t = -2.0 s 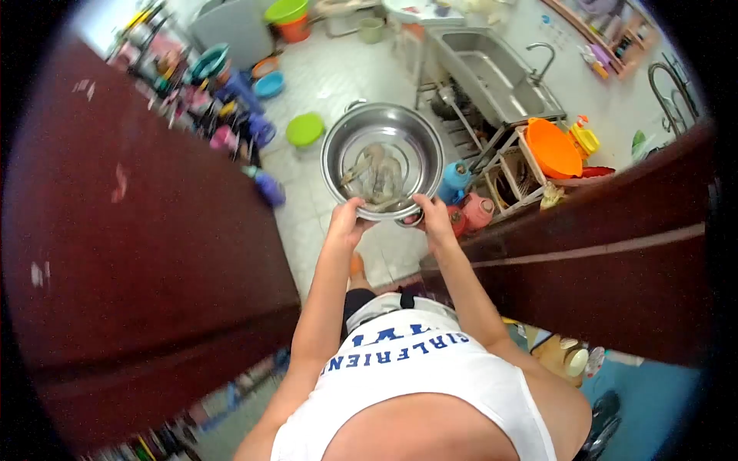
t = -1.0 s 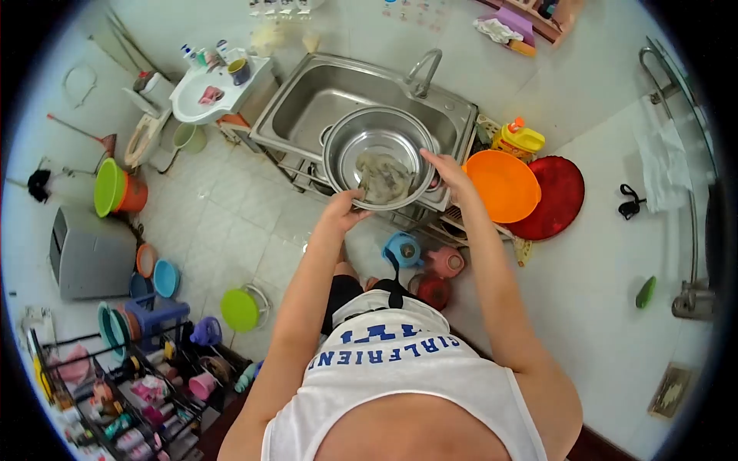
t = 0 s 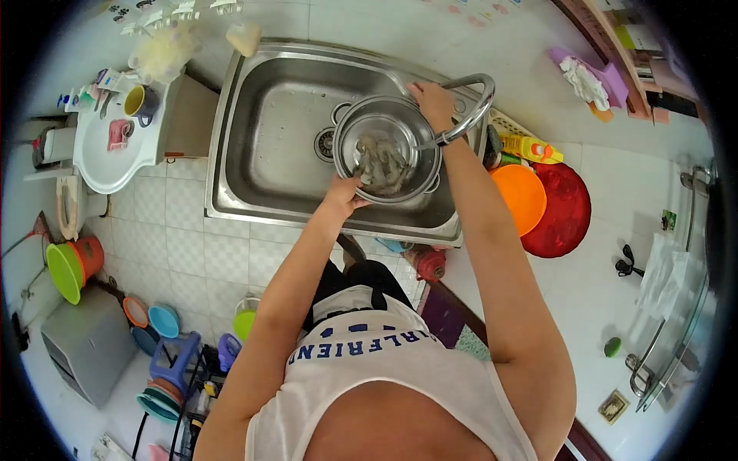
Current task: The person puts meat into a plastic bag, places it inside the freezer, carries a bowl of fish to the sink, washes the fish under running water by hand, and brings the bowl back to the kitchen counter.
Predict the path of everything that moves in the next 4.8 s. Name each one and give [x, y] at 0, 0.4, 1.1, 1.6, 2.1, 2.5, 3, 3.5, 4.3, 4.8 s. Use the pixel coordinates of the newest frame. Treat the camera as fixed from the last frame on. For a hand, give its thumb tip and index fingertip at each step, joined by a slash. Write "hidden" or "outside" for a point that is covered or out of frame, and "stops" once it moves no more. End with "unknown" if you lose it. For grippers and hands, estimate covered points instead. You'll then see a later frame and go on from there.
steel pot with two handles: [386, 149] [386, 146] [406, 150] [404, 156] [413, 157] [409, 159] [414, 166] [424, 165] [429, 162] [448, 181]
bunch of raw shrimp: [379, 163] [381, 161] [406, 160] [403, 171] [406, 160] [402, 164] [411, 164] [419, 166] [425, 158] [437, 182]
left hand: [363, 179]/[365, 176] [364, 177]/[364, 166] [381, 151]/[372, 140] [402, 137]/[405, 130] [378, 135]/[372, 123] [367, 139]/[368, 127] [357, 149]/[361, 138] [373, 154]/[375, 150] [380, 147]/[373, 140] [404, 154]/[400, 145]
right hand: [405, 85]/[418, 97] [430, 128]/[422, 134] [442, 177]/[448, 182] [443, 179]/[448, 188] [447, 183]/[452, 194] [446, 180]/[450, 192] [450, 187]/[455, 198] [470, 185]/[480, 178] [463, 185]/[463, 191] [483, 207]/[493, 199]

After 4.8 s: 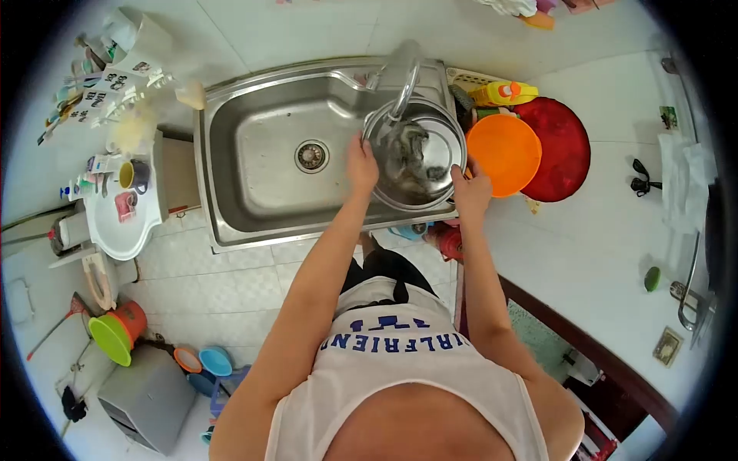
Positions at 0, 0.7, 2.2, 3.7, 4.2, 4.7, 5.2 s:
steel pot with two handles: [415, 153] [467, 147] [365, 144] [395, 143] [363, 150] [376, 146] [321, 145]
bunch of raw shrimp: [405, 158] [446, 141] [352, 154] [392, 160] [363, 160] [363, 164] [315, 146]
left hand: [367, 142]/[363, 135] [437, 144]/[427, 126] [320, 145]/[316, 158] [395, 123]/[392, 127] [320, 167]/[324, 172] [346, 182]/[351, 181] [325, 192]/[324, 189]
right hand: [455, 166]/[466, 155] [457, 158]/[470, 133] [403, 159]/[411, 150] [433, 161]/[450, 153] [403, 127]/[402, 111] [396, 106]/[400, 90] [371, 135]/[373, 127]

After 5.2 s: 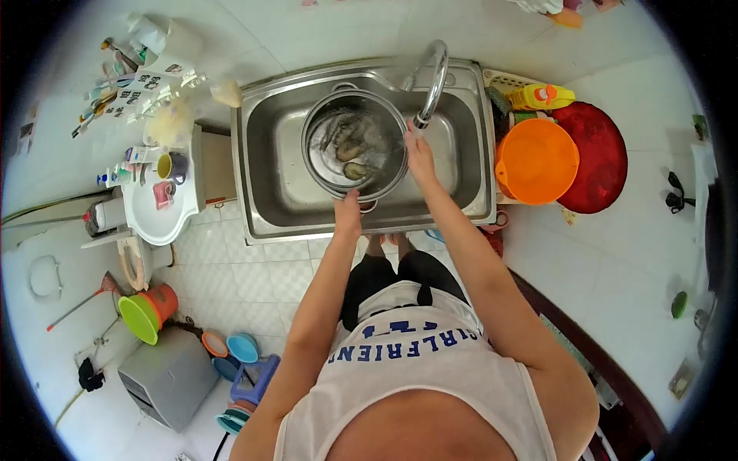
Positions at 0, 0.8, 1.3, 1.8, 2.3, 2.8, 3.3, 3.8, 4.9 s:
steel pot with two handles: [355, 145] [312, 109] [324, 110] [353, 136] [399, 158] [390, 141] [395, 147] [391, 151] [405, 153]
bunch of raw shrimp: [349, 145] hidden hidden [372, 143] [413, 176] [394, 164] [392, 160] [395, 164] [397, 159]
left hand: [357, 191]/[357, 189] [317, 178]/[257, 168] [322, 180]/[259, 168] [347, 186]/[325, 172] [369, 187]/[372, 193] [370, 168]/[366, 178] [371, 177]/[377, 180] [370, 176]/[376, 182] [382, 184]/[386, 183]
right hand: [406, 136]/[408, 128] [321, 108]/[352, 82] [311, 115]/[348, 86] [375, 145]/[400, 120] [438, 155]/[450, 166] [421, 165]/[420, 175] [427, 168]/[429, 174] [424, 174]/[427, 177] [423, 115]/[427, 93]

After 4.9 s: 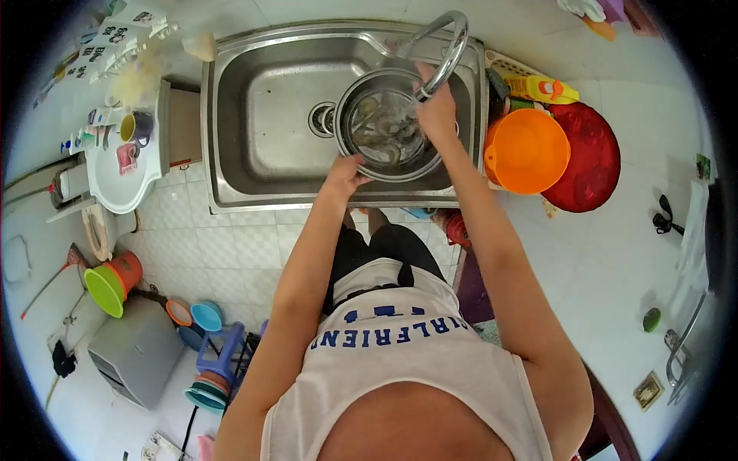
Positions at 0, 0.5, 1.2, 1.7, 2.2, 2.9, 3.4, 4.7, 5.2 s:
left hand: [363, 155]/[367, 153] [361, 160]/[366, 158] [358, 161]/[349, 144] [361, 163]/[352, 142] [364, 161]/[361, 143] [362, 157]/[362, 151] [359, 161]/[358, 152] [364, 162]/[368, 162] [365, 162]/[371, 167]
right hand: [421, 87]/[429, 65] [399, 58]/[387, 40] [400, 90]/[400, 70] [393, 148]/[391, 115] [381, 151]/[363, 127] [408, 125]/[410, 110] [431, 107]/[442, 97] [434, 111]/[442, 103] [435, 114]/[443, 107]

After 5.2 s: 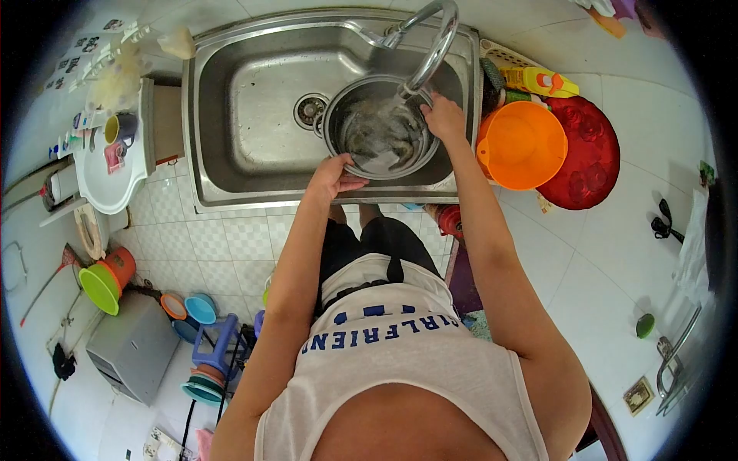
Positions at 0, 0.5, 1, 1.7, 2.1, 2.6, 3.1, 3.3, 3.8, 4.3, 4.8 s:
steel pot with two handles: [381, 127] [383, 129] [380, 127] [380, 125] [383, 119] [376, 120] [370, 128] [373, 134] [452, 249] [486, 356] [514, 371]
bunch of raw shrimp: [378, 133] [378, 135] [373, 130] [368, 122] [365, 118] [371, 120] [366, 128] [367, 130] [443, 248] [484, 356] [514, 370]
left hand: [351, 157]/[357, 162] [351, 157]/[357, 163] [351, 156]/[348, 154] [348, 161]/[340, 144] [351, 158]/[346, 139] [345, 155]/[342, 146] [339, 166]/[339, 164] [337, 167]/[336, 163] [402, 250]/[405, 244] [463, 353]/[464, 346] [504, 365]/[503, 362]
right hand: [425, 106]/[434, 98] [425, 108]/[434, 102] [421, 111]/[431, 106] [403, 107]/[411, 85] [376, 142]/[372, 101] [361, 34]/[364, 25] [396, 46]/[393, 30] [423, 107]/[444, 76] [439, 298]/[440, 282] [467, 380]/[465, 372] [499, 389]/[497, 384]

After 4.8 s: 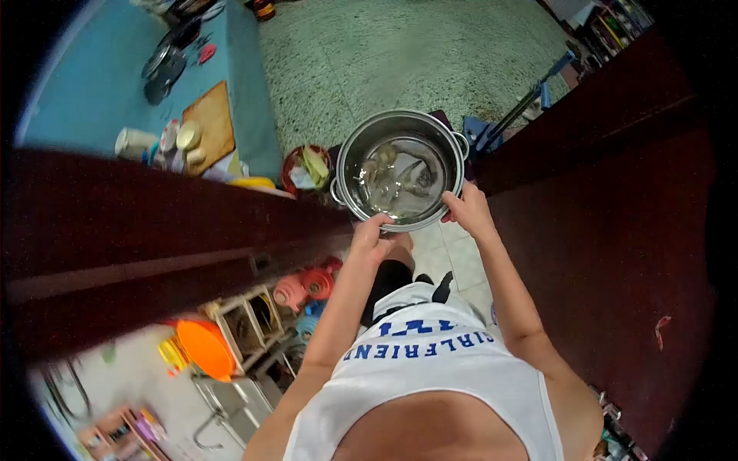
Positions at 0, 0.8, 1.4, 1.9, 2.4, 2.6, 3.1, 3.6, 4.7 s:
steel pot with two handles: [400, 171] outside outside outside outside outside outside [177, 13] [170, 35]
bunch of raw shrimp: [394, 176] outside outside outside outside outside outside [178, 13] [172, 34]
black wok with long handle: [180, 32] [180, 32] [180, 32] [180, 32] [180, 32] [172, 36] [176, 34] [191, 24] [197, 28]
left hand: [389, 217]/[392, 212] [324, 18]/[328, 20] [247, 1]/[249, 3] outside [191, 20]/[187, 29] [191, 28]/[189, 36] [196, 25]/[197, 27] [215, 12]/[216, 14] [222, 19]/[222, 22]
right hand: [446, 197]/[446, 190] outside outside outside outside outside outside [194, 9]/[195, 11] [184, 24]/[190, 27]

